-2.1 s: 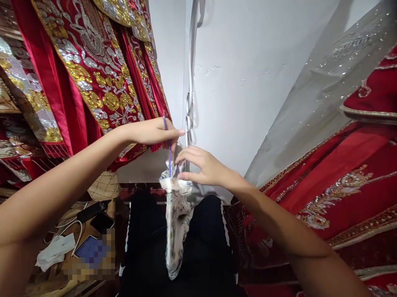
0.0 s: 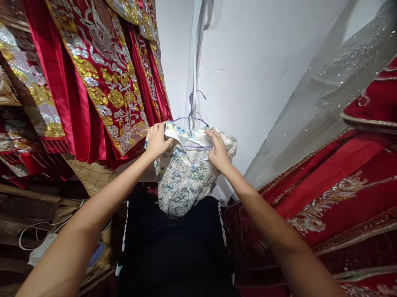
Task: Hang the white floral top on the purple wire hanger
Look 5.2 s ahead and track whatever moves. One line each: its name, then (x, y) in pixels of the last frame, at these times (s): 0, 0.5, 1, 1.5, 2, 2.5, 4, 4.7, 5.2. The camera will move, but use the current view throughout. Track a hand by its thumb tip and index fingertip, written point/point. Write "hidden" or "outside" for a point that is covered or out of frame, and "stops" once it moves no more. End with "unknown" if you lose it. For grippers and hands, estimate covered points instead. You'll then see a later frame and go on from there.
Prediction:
white floral top: (186, 169) (188, 167) (182, 159) (186, 159) (186, 162) (185, 167) (184, 181) (183, 176) (192, 163)
left hand: (173, 136)/(168, 121) (176, 136)/(181, 136) (171, 149)/(174, 146) (183, 180)/(185, 178) (186, 179)/(185, 181) (190, 130)/(190, 133) unknown
right hand: (213, 152)/(205, 132) (193, 152)/(191, 144) (183, 162)/(184, 169) (180, 172)/(182, 180) (195, 130)/(193, 134) (193, 138)/(191, 144) (200, 145)/(199, 140) (200, 151)/(199, 150) (223, 133)/(222, 136)

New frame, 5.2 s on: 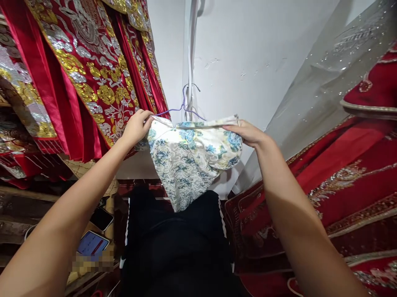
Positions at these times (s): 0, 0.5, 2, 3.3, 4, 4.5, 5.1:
white floral top: (189, 158) (188, 159) (166, 165) (179, 158) (189, 155) (185, 154) (184, 162)
left hand: (154, 121)/(157, 117) (157, 120)/(164, 118) (171, 93)/(182, 103) (171, 181)/(156, 171) (182, 187)/(183, 186) (186, 189)/(187, 192) (191, 120)/(191, 123)
right hand: (219, 126)/(219, 129) (232, 127)/(219, 131) (200, 144)/(201, 114) (180, 180)/(181, 189) (181, 181)/(183, 189) (195, 128)/(196, 135) (193, 132)/(191, 139)

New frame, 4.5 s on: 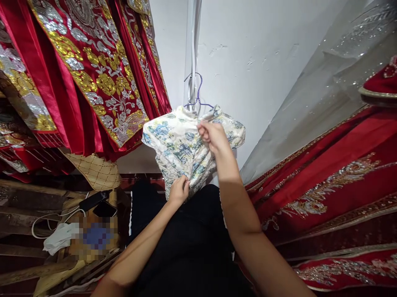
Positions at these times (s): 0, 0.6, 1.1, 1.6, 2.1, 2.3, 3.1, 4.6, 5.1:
white floral top: (188, 148) (187, 156) (182, 157) (181, 146) (194, 145) (190, 152) (196, 165) (190, 161) (195, 154)
left hand: (189, 183)/(189, 186) (196, 112)/(195, 115) (190, 120)/(191, 123) (133, 123)/(136, 129) (147, 141)/(149, 140) (156, 144)/(157, 143) (185, 175)/(188, 170) (167, 120)/(178, 115) (165, 105)/(160, 109)
right hand: (199, 121)/(199, 128) (197, 125)/(194, 132) (193, 120)/(189, 130) (193, 150)/(193, 157) (207, 152)/(204, 159) (191, 160)/(190, 169) (200, 134)/(200, 130) (223, 137)/(229, 120) unknown

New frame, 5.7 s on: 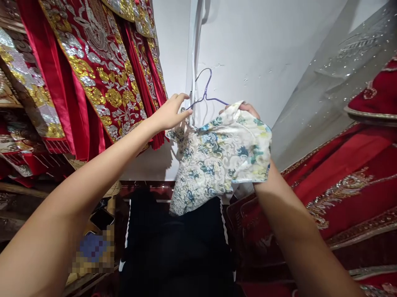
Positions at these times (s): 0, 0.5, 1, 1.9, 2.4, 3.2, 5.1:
white floral top: (217, 157) (162, 198) (166, 166) (181, 161) (182, 158) (180, 160) (186, 175)
purple wire hanger: (205, 103) (169, 142) (171, 117) (187, 118) stops
left hand: (193, 113)/(190, 100) (191, 129)/(171, 153) (145, 89)/(164, 111) (177, 167)/(176, 165) (180, 183)/(173, 172) (180, 179)/(178, 180) (178, 184)/(168, 184)
right hand: (237, 107)/(234, 113) (188, 161)/(187, 144) (197, 135)/(190, 113) (195, 160)/(197, 170) (182, 173)/(185, 185) (187, 121)/(185, 127) (199, 145)/(196, 137)

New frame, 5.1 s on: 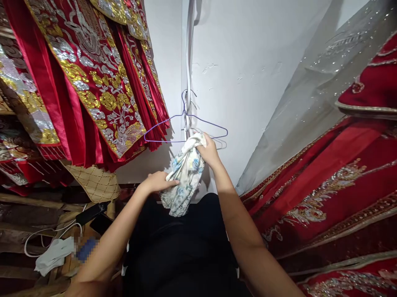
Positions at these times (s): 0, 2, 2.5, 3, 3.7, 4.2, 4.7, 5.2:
white floral top: (185, 175) (186, 172) (149, 187) (181, 152) (178, 159) (185, 157) (179, 159) (184, 164)
purple wire hanger: (185, 120) (165, 122) (170, 133) (186, 107) (187, 118) stops
left hand: (178, 184)/(168, 185) (166, 128)/(169, 128) (176, 120)/(175, 124) (162, 147)/(165, 146) (174, 175)/(171, 170) (183, 186)/(184, 185) (184, 183)/(184, 184) (186, 123)/(187, 126)
right hand: (197, 144)/(194, 137) (173, 132)/(175, 140) (181, 158)/(188, 127) (200, 135)/(207, 107) (183, 169)/(184, 180) (180, 177)/(183, 189) (195, 116)/(199, 123) (188, 125)/(188, 136)

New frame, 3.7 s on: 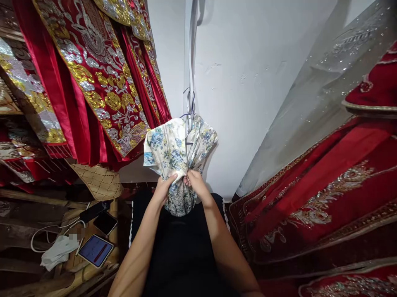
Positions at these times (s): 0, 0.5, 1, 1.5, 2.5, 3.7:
white floral top: (180, 158) (187, 156) (181, 158) (186, 164) (196, 185) (181, 170)
purple wire hanger: (187, 118) (187, 118) (187, 118) (187, 118) (187, 118) (198, 120)
left hand: (175, 175)/(173, 170) (184, 186)/(186, 184) (186, 183)/(185, 184) (188, 123)/(190, 125) (200, 161)/(201, 162) (157, 137)/(151, 142)
right hand: (184, 168)/(186, 179) (182, 177)/(185, 189) (197, 116)/(201, 123) (190, 125)/(190, 136) (206, 156)/(195, 160) (206, 148)/(205, 148)

